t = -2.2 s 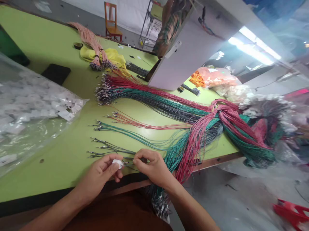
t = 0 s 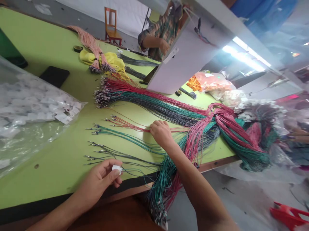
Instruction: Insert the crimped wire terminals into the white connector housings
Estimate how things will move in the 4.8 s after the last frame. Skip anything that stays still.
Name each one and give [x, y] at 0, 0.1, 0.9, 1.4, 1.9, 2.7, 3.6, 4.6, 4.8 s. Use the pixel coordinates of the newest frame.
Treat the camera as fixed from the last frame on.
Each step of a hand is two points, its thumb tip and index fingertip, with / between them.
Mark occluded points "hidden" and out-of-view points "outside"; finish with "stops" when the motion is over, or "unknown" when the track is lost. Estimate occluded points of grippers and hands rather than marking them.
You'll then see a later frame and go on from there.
white connector housing: [117, 169] [117, 169] [116, 169] [116, 169] [116, 170] [165, 229] hidden hidden hidden
white connector housing: hidden hidden hidden hidden hidden hidden [41, 129] [116, 164] [116, 164]
white connector housing: hidden hidden hidden hidden hidden hidden [43, 137] [108, 178] [108, 177]
white connector housing: hidden hidden hidden hidden hidden hidden [32, 145] [103, 186] [103, 186]
green crimped wire: [138, 171] [137, 171] [133, 172] [130, 171] hidden hidden hidden hidden hidden
red crimped wire: [144, 129] [143, 128] [133, 162] [133, 165] [133, 173] hidden hidden hidden hidden
black crimped wire: hidden hidden hidden hidden hidden hidden [132, 156] [129, 163] [128, 168]
left hand: [120, 167]/[121, 165] [120, 168]/[120, 166] [120, 168]/[121, 165] [120, 166]/[121, 165] [120, 167]/[121, 167] [63, 121]/[64, 112] [47, 125]/[55, 135] [117, 158]/[118, 160] [119, 159]/[118, 160]
right hand: [151, 127]/[151, 131] [154, 126]/[152, 130] [133, 160]/[131, 163] [135, 163]/[133, 169] [127, 170]/[124, 176] [156, 212]/[153, 219] [141, 157]/[139, 161] [132, 164]/[130, 167] [131, 166]/[128, 172]

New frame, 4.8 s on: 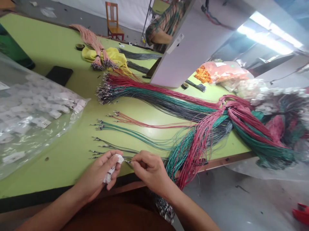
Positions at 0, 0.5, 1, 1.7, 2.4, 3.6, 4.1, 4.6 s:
black crimped wire: [131, 162] [134, 165] [136, 168] [135, 168] [133, 168] hidden [139, 169] [139, 170]
green crimped wire: hidden hidden hidden [94, 194] [134, 159] [137, 162] [141, 162] [142, 162]
left hand: [122, 154]/[122, 155] [123, 158]/[122, 158] [123, 157]/[121, 158] [127, 168]/[125, 164] [120, 157]/[122, 157] [125, 159]/[124, 159] stops
right hand: [134, 160]/[131, 166] [129, 162]/[126, 168] [136, 148]/[135, 153] [114, 178]/[112, 184] [136, 158]/[133, 163] [132, 158]/[130, 165] [157, 126]/[155, 128] [156, 134]/[153, 137]

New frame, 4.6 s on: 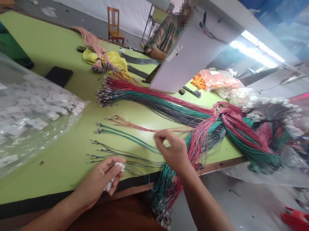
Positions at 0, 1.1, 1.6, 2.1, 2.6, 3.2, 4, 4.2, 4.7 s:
white connector housing: hidden hidden hidden [110, 176] [115, 179] [118, 167] [119, 165] [120, 166] [121, 169]
red crimped wire: [150, 133] [131, 167] [128, 169] hidden hidden hidden hidden hidden hidden
black crimped wire: hidden hidden hidden hidden [140, 161] [133, 164] [133, 169] [133, 170] [134, 174]
left hand: [123, 163]/[123, 162] [122, 163]/[123, 163] [124, 165]/[124, 166] [119, 175]/[120, 171] [119, 182]/[121, 179] [122, 167]/[122, 163] [121, 162]/[123, 160] [122, 163]/[124, 160] [124, 166]/[125, 165]
right hand: [155, 139]/[152, 142] [132, 164]/[131, 171] [128, 166]/[126, 173] [148, 178]/[148, 185] [149, 164]/[147, 169] [136, 166]/[134, 170] [137, 167]/[132, 172] [136, 168]/[131, 173] [129, 171]/[127, 176]

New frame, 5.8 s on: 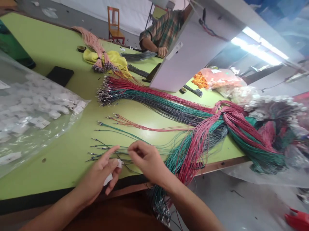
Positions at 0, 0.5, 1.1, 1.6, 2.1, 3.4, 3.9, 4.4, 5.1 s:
white connector housing: [108, 179] [108, 180] [108, 181] [110, 182] [109, 180] [109, 180] [112, 181] [113, 166] [126, 183]
green crimped wire: [127, 151] [134, 156] [133, 163] [135, 167] [140, 164] hidden hidden hidden hidden
red crimped wire: hidden hidden hidden hidden [146, 128] [133, 163] [133, 169] hidden hidden
black crimped wire: hidden hidden hidden hidden hidden hidden hidden [139, 160] [130, 155]
left hand: [120, 158]/[119, 148] [119, 158]/[123, 160] [121, 160]/[121, 161] [123, 163]/[122, 163] [122, 160]/[121, 161] [121, 160]/[121, 160] [125, 163]/[124, 166] [120, 170]/[120, 164] [129, 184]/[131, 184]
right hand: [130, 154]/[126, 158] [138, 155]/[135, 160] [134, 162]/[131, 169] [129, 164]/[126, 171] [154, 128]/[153, 131] [136, 160]/[135, 166] [129, 164]/[127, 170] [149, 162]/[147, 168] [140, 156]/[136, 159]

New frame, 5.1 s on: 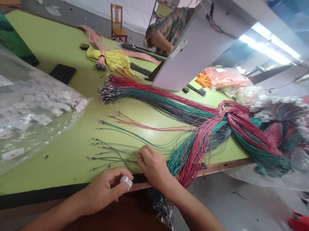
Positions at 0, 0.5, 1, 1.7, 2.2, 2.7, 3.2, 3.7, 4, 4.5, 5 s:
white connector housing: [127, 182] [122, 171] [118, 160] [120, 163] stops
black crimped wire: [131, 154] [117, 172] [132, 160] [132, 165] [138, 175] stops
green crimped wire: hidden hidden hidden hidden [131, 152] [135, 159] [137, 163] [137, 167] [139, 171] [141, 168] [141, 170]
left hand: [130, 183]/[132, 183] [125, 169]/[125, 166] [119, 156]/[121, 156] [122, 161]/[122, 159] [124, 163]/[124, 162] [122, 161]/[122, 160] [121, 160]/[121, 159] [121, 162]/[122, 161] [123, 163]/[123, 163] [122, 161]/[122, 160] [121, 161]/[123, 161]
right hand: [141, 156]/[137, 158] [124, 172]/[121, 178] [134, 159]/[133, 165] [130, 162]/[130, 171] [132, 157]/[128, 154] [137, 157]/[134, 161] [140, 159]/[139, 167] [135, 161]/[132, 165] [130, 163]/[128, 167] [142, 140]/[139, 144] [165, 122]/[160, 121]

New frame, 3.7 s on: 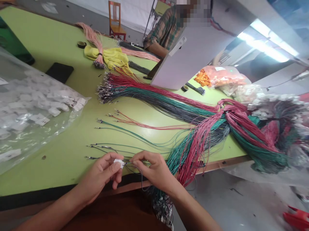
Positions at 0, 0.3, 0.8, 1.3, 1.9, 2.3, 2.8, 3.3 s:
green crimped wire: [137, 166] [139, 169] [141, 167] [141, 169] [141, 169] [142, 175] [142, 182] [144, 190]
red crimped wire: hidden hidden hidden [154, 116] [135, 148] [134, 159] [131, 162] [131, 165]
right hand: [135, 160]/[132, 164] [130, 162]/[128, 166] [141, 139]/[139, 143] [165, 120]/[160, 120] [135, 153]/[133, 147] [135, 157]/[132, 161] [132, 161]/[132, 166] [131, 161]/[134, 167]

